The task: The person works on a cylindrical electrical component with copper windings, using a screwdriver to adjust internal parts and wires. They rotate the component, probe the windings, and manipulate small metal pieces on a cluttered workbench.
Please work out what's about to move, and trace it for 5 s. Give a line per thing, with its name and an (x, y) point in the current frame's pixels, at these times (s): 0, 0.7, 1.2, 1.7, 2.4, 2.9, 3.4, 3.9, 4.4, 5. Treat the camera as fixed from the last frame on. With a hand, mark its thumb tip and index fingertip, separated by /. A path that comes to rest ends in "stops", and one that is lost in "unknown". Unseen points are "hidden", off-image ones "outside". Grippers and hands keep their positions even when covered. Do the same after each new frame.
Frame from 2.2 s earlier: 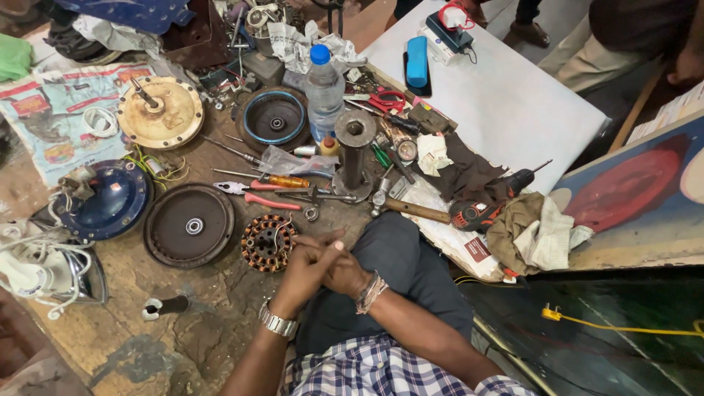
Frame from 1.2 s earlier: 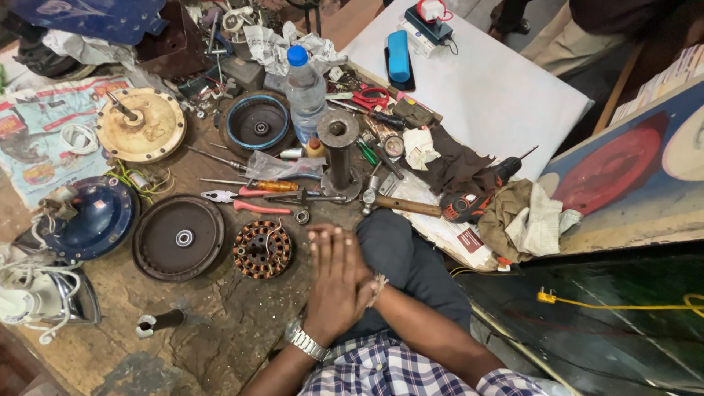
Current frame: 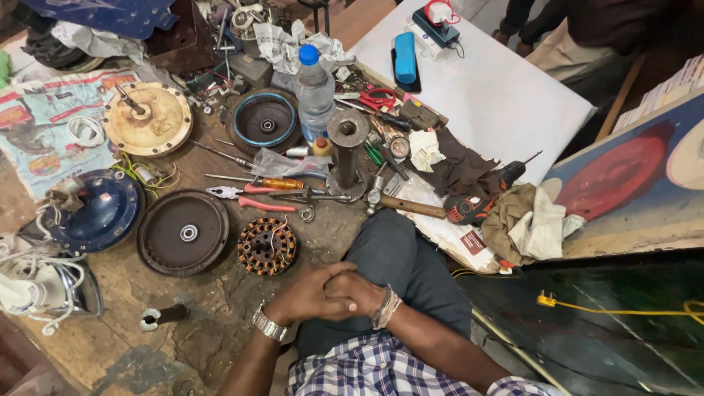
left hand: (350, 310)/(352, 268) (308, 271)/(293, 257) (244, 243)/(224, 232) (257, 243)/(249, 228) (256, 225)/(245, 224) (264, 234)/(251, 225) (266, 235)/(263, 223) stops
right hand: (329, 309)/(334, 306) (320, 258)/(317, 248) (294, 208)/(290, 195) (286, 232)/(280, 225) (297, 212)/(290, 208) (283, 227)/(282, 219) (284, 235)/(278, 224) (286, 231)/(285, 226) (283, 233)/(281, 223) (280, 235)/(276, 225)

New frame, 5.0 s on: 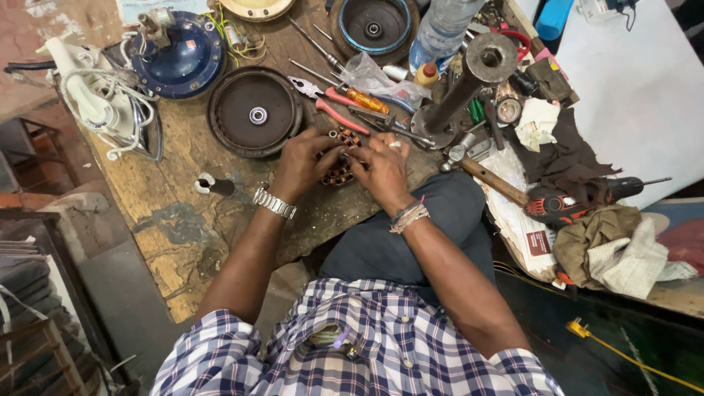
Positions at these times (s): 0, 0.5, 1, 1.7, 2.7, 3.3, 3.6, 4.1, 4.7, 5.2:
round motor stator with copper windings: (339, 158) (337, 159) (336, 160) (339, 161) (336, 160) (335, 158) (334, 163) (331, 168) stops
left hand: (340, 150)/(339, 139) (333, 145)/(337, 130) (333, 146)/(336, 130) (335, 150)/(340, 134) (330, 153)/(336, 138) (330, 150)/(337, 134) (330, 151)/(334, 136) (330, 156)/(333, 142) stops
right hand: (351, 161)/(351, 150) (359, 162)/(363, 156) (355, 159)/(356, 155) (348, 160)/(342, 151) (346, 164)/(344, 146) (346, 163)/(342, 153) (342, 163)/(341, 154) (343, 163)/(342, 163) (344, 167)/(345, 165) (343, 163)/(339, 160)

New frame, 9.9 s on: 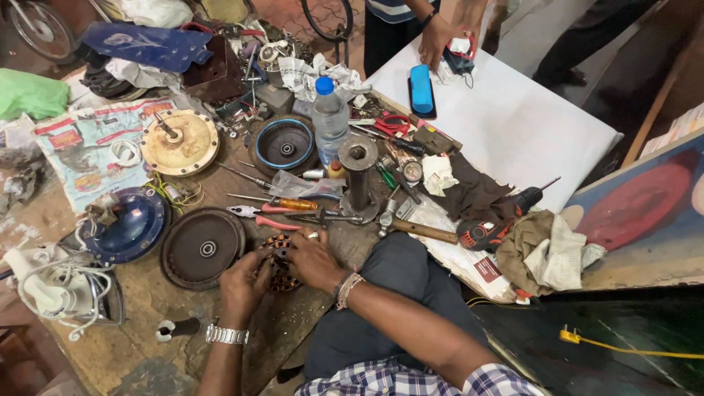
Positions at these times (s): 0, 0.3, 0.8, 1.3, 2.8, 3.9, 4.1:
left hand: (269, 264)/(268, 249) (268, 261)/(267, 247) (267, 262)/(266, 247) (272, 264)/(269, 250) (268, 263)/(257, 247) (277, 250)/(269, 235) (274, 249)/(270, 236)
right hand: (294, 269)/(292, 261) (288, 264)/(289, 259) (287, 260)/(285, 247) (295, 266)/(294, 265) (294, 240)/(294, 224) (292, 241)/(287, 232) (302, 241)/(300, 231)

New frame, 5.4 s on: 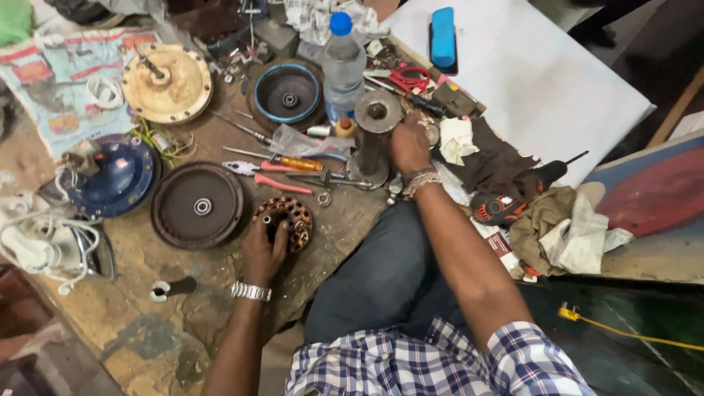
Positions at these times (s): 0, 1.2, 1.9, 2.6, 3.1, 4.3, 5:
round motor stator with copper windings: (283, 224) (313, 240) (307, 235) (304, 238) (307, 238) (317, 242) (283, 221)
small green-handled screwdriver: hidden (330, 219) (309, 207) (298, 213) (300, 209) (351, 195) (346, 196)
left hand: (284, 224)/(276, 213) (295, 211)/(299, 214) (298, 218)/(296, 203) (300, 218)/(299, 208) (300, 219)/(300, 207) (295, 214)/(300, 213) (282, 214)/(277, 201)
right hand: (381, 136)/(388, 124) (344, 227)/(340, 214) (312, 209)/(312, 199) (305, 217)/(304, 206) (307, 213)/(305, 202) (354, 191)/(357, 187) (299, 226)/(291, 205)

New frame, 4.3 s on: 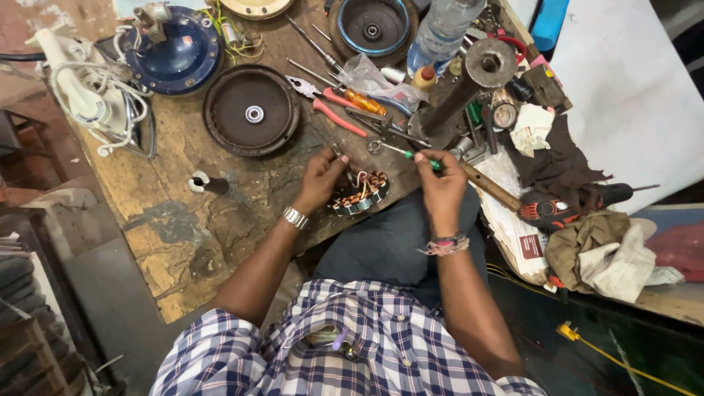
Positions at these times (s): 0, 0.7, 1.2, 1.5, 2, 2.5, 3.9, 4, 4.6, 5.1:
round motor stator with copper windings: (359, 192) (339, 161) (337, 164) (339, 160) (338, 163) (334, 165) (335, 162) (337, 162) (342, 177) (340, 187)
small green-handled screwdriver: (414, 156) (407, 156) (403, 155) (403, 155) (403, 155) (403, 155) (403, 155) (403, 155) (389, 162) (391, 141)
left hand: (346, 158)/(350, 159) (341, 152)/(339, 138) (341, 151)/(338, 136) (341, 148)/(337, 135) (346, 158)/(344, 146) (336, 152)/(334, 140) (339, 144)/(332, 138) (341, 145)/(335, 138) (332, 155)/(331, 140) (333, 163)/(340, 146)
right hand: (418, 153)/(421, 151) (353, 171)/(352, 147) (350, 172)/(348, 156) (347, 162)/(345, 152) (356, 176)/(348, 161) (345, 177)/(341, 152) (346, 167)/(346, 152) (347, 165)/(347, 154) (401, 166)/(398, 158) (388, 144)/(389, 135)

